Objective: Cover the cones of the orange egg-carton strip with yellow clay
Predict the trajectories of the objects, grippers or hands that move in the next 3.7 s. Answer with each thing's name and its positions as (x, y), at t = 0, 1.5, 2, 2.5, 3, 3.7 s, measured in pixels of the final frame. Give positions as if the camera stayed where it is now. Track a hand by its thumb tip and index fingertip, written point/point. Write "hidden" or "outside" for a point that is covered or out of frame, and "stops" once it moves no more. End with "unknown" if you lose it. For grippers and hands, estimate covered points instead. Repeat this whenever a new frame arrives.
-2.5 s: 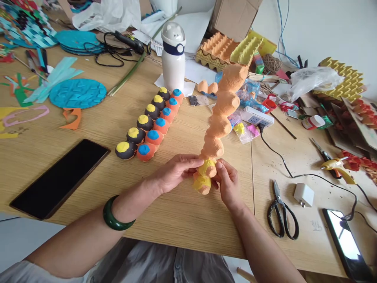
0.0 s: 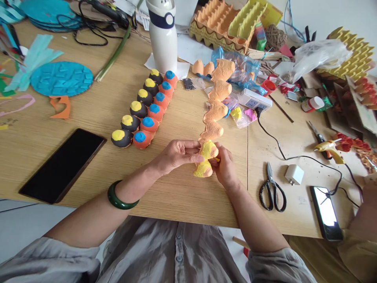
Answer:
orange egg-carton strip with two yellow cones: (214, 122) (205, 126) (199, 127) (199, 122) (191, 117) (193, 115)
left hand: (207, 158)/(211, 151) (208, 156)/(208, 156) (199, 145)/(197, 146) (195, 141)/(190, 137) (177, 135)/(181, 131) (199, 141)/(198, 133)
right hand: (214, 141)/(215, 157) (213, 138)/(217, 158) (216, 137)/(210, 150) (217, 135)/(211, 142) (224, 131)/(215, 140) (222, 130)/(217, 137)

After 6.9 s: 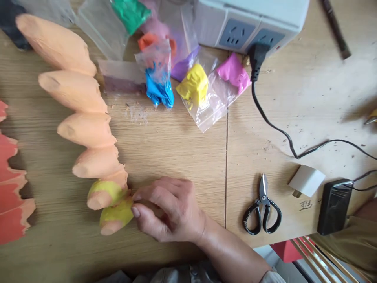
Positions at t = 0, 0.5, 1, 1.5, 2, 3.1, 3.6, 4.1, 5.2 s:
orange egg-carton strip with two yellow cones: (91, 141) (91, 141) (91, 141) (91, 141) (55, 130) (136, 204) (131, 237) stops
small piece of yellow clay: hidden hidden hidden hidden (169, 181) (167, 190) (140, 220) (124, 228) (123, 237)
right hand: (129, 212)/(130, 205) (133, 206)/(137, 202) (124, 218)/(148, 185) (132, 211)/(147, 184) (164, 187)/(164, 172) (162, 198)/(165, 179) (126, 246)/(145, 199) (105, 265)/(140, 219) (105, 258)/(140, 223)

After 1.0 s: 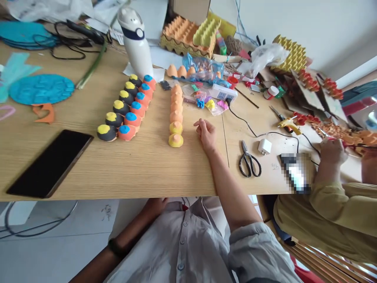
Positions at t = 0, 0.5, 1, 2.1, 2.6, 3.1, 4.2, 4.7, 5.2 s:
orange egg-carton strip with two yellow cones: (176, 114) (176, 114) (175, 102) (186, 138) (188, 142) stops
small piece of yellow clay: hidden hidden (205, 124) (207, 122) (199, 126) (194, 126) stops
right hand: (201, 115)/(196, 126) (201, 117)/(197, 124) (204, 125)/(204, 122) (208, 119)/(205, 122) (200, 122)/(198, 126) (195, 123)/(195, 132) stops

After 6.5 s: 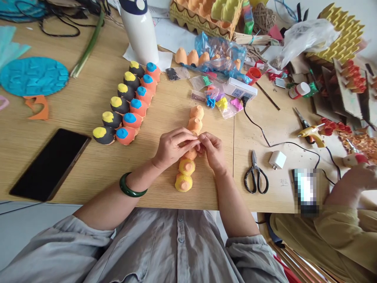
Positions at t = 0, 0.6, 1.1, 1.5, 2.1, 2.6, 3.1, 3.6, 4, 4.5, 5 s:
left hand: (199, 140)/(198, 141) (199, 139)/(197, 140) (198, 138)/(199, 138) (198, 137)/(197, 139) (198, 137)/(198, 139) (193, 129)/(191, 132) (194, 131)/(193, 135) (191, 127)/(188, 132) (192, 128)/(189, 138) (193, 131)/(185, 144) (190, 132)/(182, 131)
right hand: (199, 134)/(199, 147) (202, 131)/(200, 148) (201, 131)/(200, 146) (200, 133)/(198, 142) (200, 134)/(198, 143) (203, 132)/(203, 134) (199, 135)/(197, 136) (208, 132)/(207, 129) (204, 138)/(200, 135) (188, 138)/(190, 137) (200, 128)/(198, 136)

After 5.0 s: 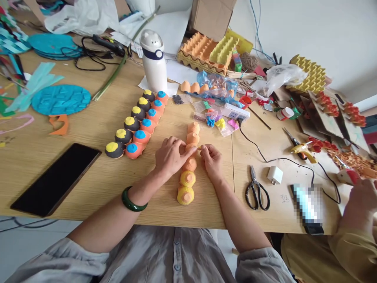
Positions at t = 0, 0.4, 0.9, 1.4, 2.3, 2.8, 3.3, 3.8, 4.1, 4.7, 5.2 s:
orange egg-carton strip with two yellow cones: (190, 162) (190, 162) (188, 152) (185, 144) (199, 139) (198, 135) (196, 132) (195, 132) (194, 132) (192, 131) (187, 129)
small piece of yellow clay: (200, 149) (198, 148) (201, 149) (201, 155) (210, 154) (209, 148) (207, 159) (206, 161) (206, 161) (206, 161) hidden
left hand: (192, 148)/(185, 147) (196, 150)/(189, 142) (190, 138)/(189, 131) (185, 131)/(189, 126) (201, 154)/(201, 148) (190, 149)/(192, 146) (190, 149)/(191, 145) (192, 151)/(190, 148) (191, 151)/(190, 147) (190, 149)/(188, 146) (190, 147)/(185, 144)
right hand: (202, 144)/(199, 151) (199, 145)/(198, 152) (203, 146)/(200, 151) (200, 148)/(198, 152) (208, 143)/(205, 147) (210, 145)/(208, 148) (197, 154)/(196, 154) (195, 156)/(195, 156) (195, 155)/(193, 156) (195, 155)/(193, 154) (195, 158)/(188, 151)

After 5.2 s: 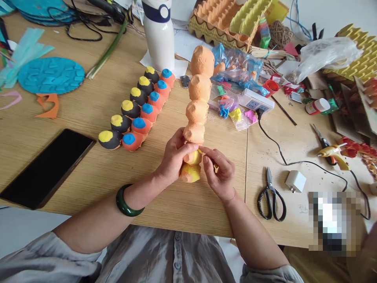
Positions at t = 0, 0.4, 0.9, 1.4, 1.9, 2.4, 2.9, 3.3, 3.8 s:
orange egg-carton strip with two yellow cones: (196, 120) (194, 119) (190, 117) (210, 127) (214, 129) (213, 131) (214, 131) (215, 132) (216, 134)
left hand: (199, 144)/(193, 139) (197, 143)/(190, 140) (194, 140)/(190, 136) (204, 152)/(205, 146) (206, 151)/(209, 146) (211, 155)/(213, 147) (212, 158)/(217, 143) (213, 155)/(218, 142) (215, 160)/(217, 150)
right hand: (204, 158)/(196, 149) (204, 162)/(195, 149) (204, 164)/(194, 152) (208, 149)/(204, 157) (205, 150)/(204, 156) (207, 148)/(208, 157) (210, 146)/(210, 157) (213, 144)/(212, 155) (212, 143)/(213, 156)

